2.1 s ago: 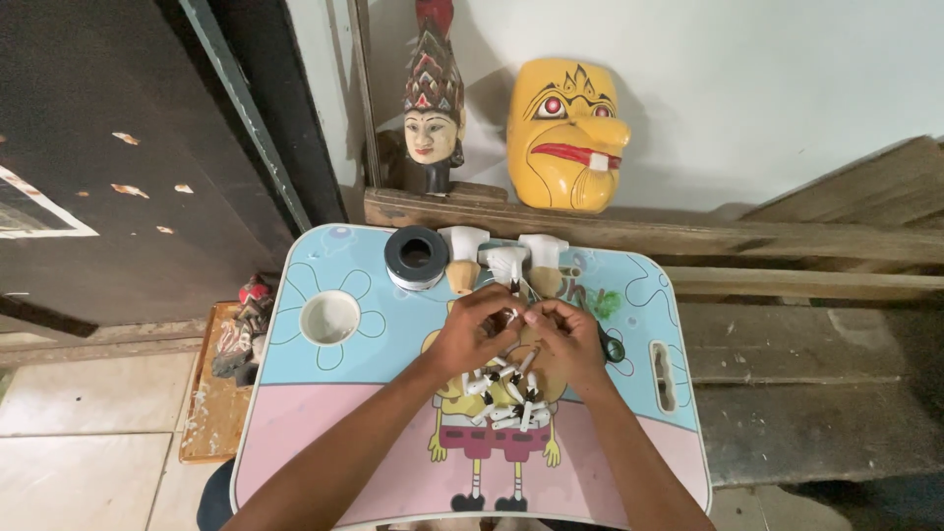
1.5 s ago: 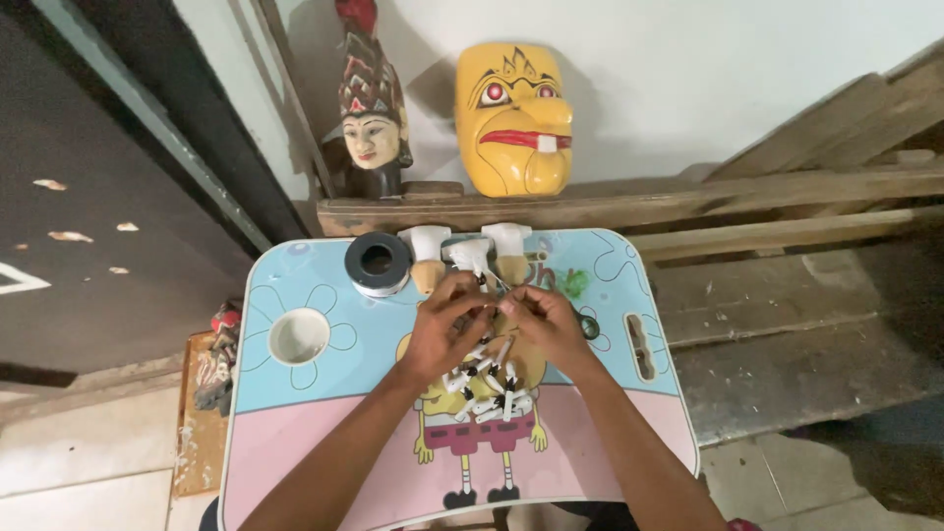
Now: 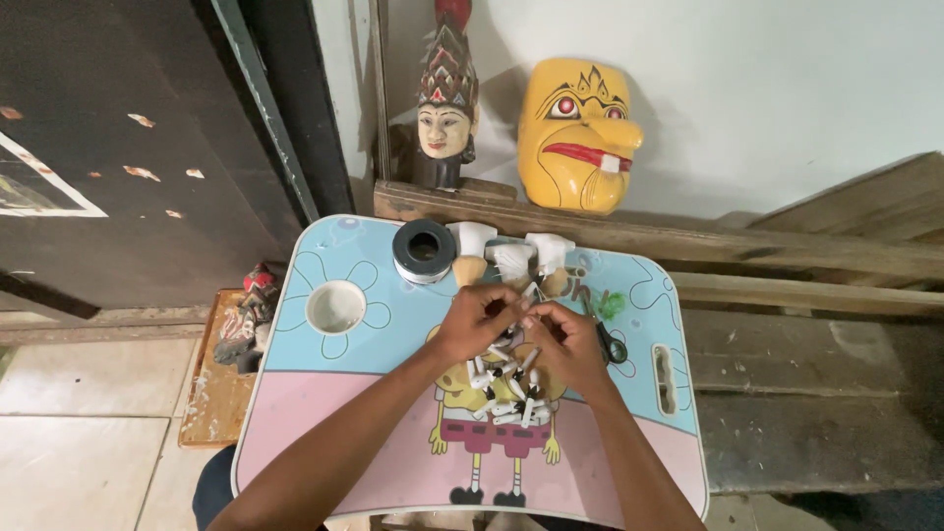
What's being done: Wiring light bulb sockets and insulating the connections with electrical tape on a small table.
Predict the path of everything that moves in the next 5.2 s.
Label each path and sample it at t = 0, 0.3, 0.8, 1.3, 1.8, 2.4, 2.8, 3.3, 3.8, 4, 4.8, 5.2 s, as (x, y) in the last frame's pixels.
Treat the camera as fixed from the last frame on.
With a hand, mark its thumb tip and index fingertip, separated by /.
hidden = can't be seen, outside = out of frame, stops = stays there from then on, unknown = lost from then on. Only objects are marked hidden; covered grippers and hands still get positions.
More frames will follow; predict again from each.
white and black jointed stick piece: (531, 291) (532, 291) (532, 298) (523, 305) (533, 303) (537, 309) (530, 310) (529, 314) stops
right hand: (523, 323)/(522, 324) (529, 328)/(528, 329) (540, 320)/(540, 322) (528, 319)/(525, 325) (542, 310)/(544, 303) (548, 304)/(547, 294) (540, 306)/(534, 296) stops

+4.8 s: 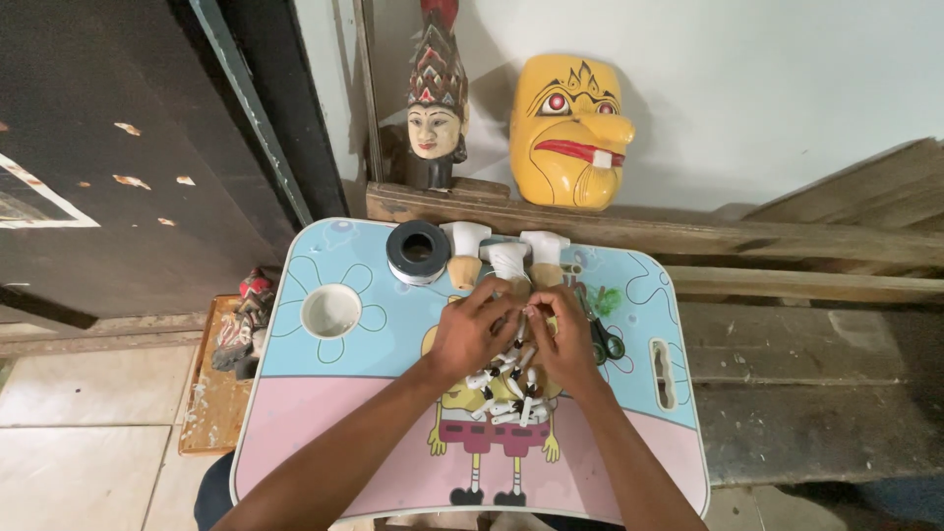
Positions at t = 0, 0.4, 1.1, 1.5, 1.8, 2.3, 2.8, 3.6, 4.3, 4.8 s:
white and black jointed stick piece: (521, 324) (524, 320) (523, 321) (523, 320) (523, 320) (523, 314) (534, 308) (540, 307) stops
left hand: (515, 308)/(519, 309) (524, 315)/(520, 308) (505, 300)/(507, 301) (493, 289)/(500, 295) (490, 291)/(498, 296) (504, 301)/(507, 301) (526, 311)/(529, 306) (526, 319)/(529, 307) stops

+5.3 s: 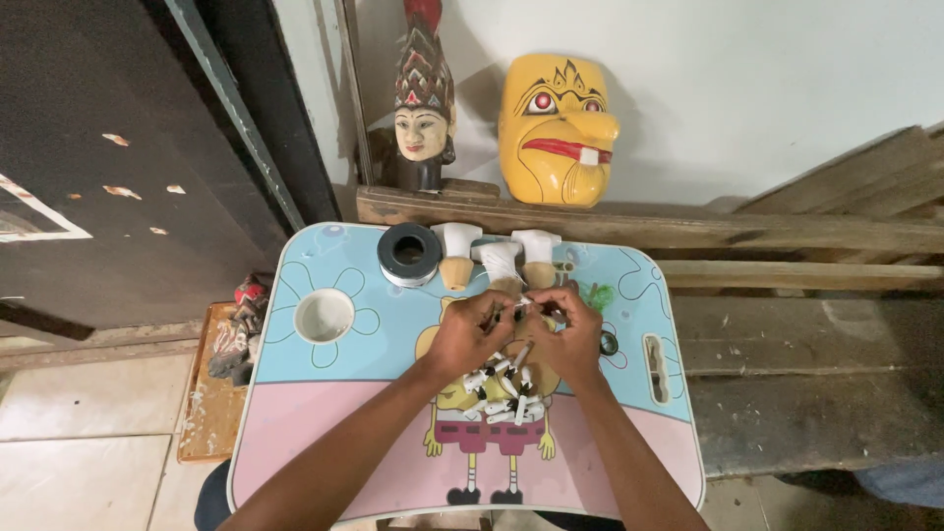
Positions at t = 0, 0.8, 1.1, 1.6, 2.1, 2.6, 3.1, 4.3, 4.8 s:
white and black jointed stick piece: (531, 304) (528, 304) (529, 305) (529, 305) (539, 309) (541, 291) (544, 284) (507, 318) (511, 320)
left hand: (510, 314)/(513, 306) (511, 316)/(512, 313) (511, 324)/(513, 314) (515, 323)/(509, 328) (501, 306)/(501, 310) (512, 321)/(511, 313) (515, 313)/(516, 309) (515, 301)/(523, 297) (515, 301)/(523, 296)
right hand: (529, 305)/(535, 300) (522, 308)/(517, 295) (524, 311)/(517, 296) (523, 315)/(520, 304) (529, 310)/(526, 293) (537, 300)/(548, 275) (541, 294)/(547, 266) (522, 301)/(520, 297) (528, 297)/(524, 295)

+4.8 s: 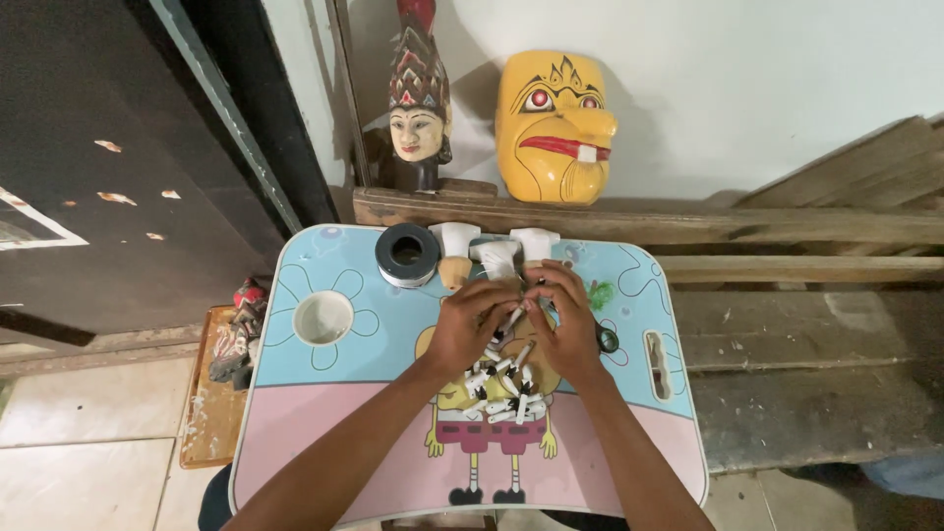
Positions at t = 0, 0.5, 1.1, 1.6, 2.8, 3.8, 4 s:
white and black jointed stick piece: (510, 320) (511, 322) (509, 323) (511, 326) (538, 329) (532, 340) (529, 345)
left hand: (514, 301)/(522, 296) (511, 298)/(518, 293) (515, 305)/(521, 299) (513, 307)/(522, 300) (527, 322)/(526, 310) stops
right hand: (527, 296)/(523, 295) (520, 300)/(526, 297) (521, 303)/(520, 297) (524, 301)/(525, 298) (601, 312)/(597, 308) (537, 301)/(532, 298) (527, 307)/(523, 302)

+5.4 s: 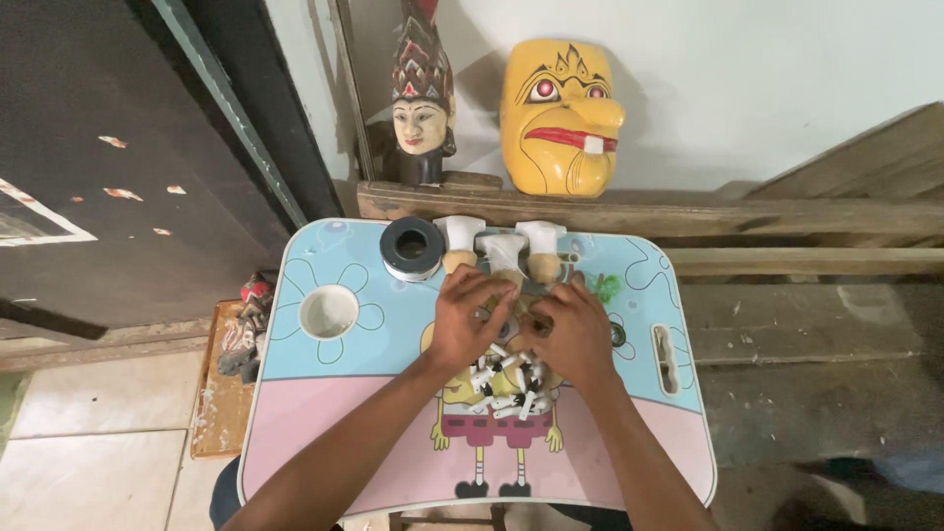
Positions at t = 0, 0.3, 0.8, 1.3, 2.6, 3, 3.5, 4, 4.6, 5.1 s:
left hand: (513, 292)/(515, 290) (515, 290)/(517, 287) (516, 290)/(521, 286) (513, 293)/(517, 294) (513, 289)/(517, 291) (516, 292)/(517, 279) (528, 304)/(526, 290) (528, 304)/(528, 291) (536, 312)/(531, 308) (529, 309)/(528, 303)
right hand: (533, 338)/(537, 314) (552, 309)/(550, 303) (540, 301)/(534, 288) (535, 302)/(532, 287) (533, 303)/(527, 288) (533, 303)/(524, 289) (541, 300)/(530, 289) (551, 292)/(542, 290) (558, 295)/(545, 300) (551, 295)/(541, 299)

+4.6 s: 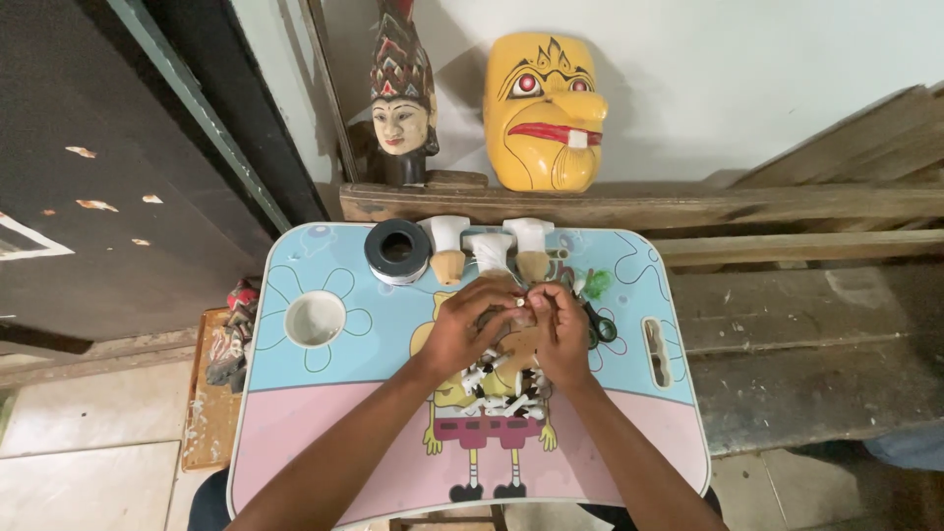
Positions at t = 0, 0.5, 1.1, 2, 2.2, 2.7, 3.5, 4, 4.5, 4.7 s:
small white stick piece: (519, 302) (518, 300) (514, 299) (515, 300) (514, 299) (521, 306) (523, 306) (514, 298) (507, 296) (500, 291)
left hand: (522, 311)/(517, 307) (516, 308)/(514, 302) (513, 305)/(512, 299) (511, 303)/(509, 298) (509, 300)/(512, 296) (517, 314)/(518, 308) (516, 313)/(518, 309) (511, 303)/(512, 297) (507, 293)/(507, 291) (499, 290)/(498, 287)
right hand: (545, 292)/(533, 298) (538, 293)/(529, 297) (535, 295)/(525, 304) (537, 293)/(527, 301) (535, 295)/(523, 305) (543, 293)/(530, 302) (541, 298)/(530, 304) (530, 299)/(523, 304) (544, 283)/(542, 279) (525, 289)/(530, 288)

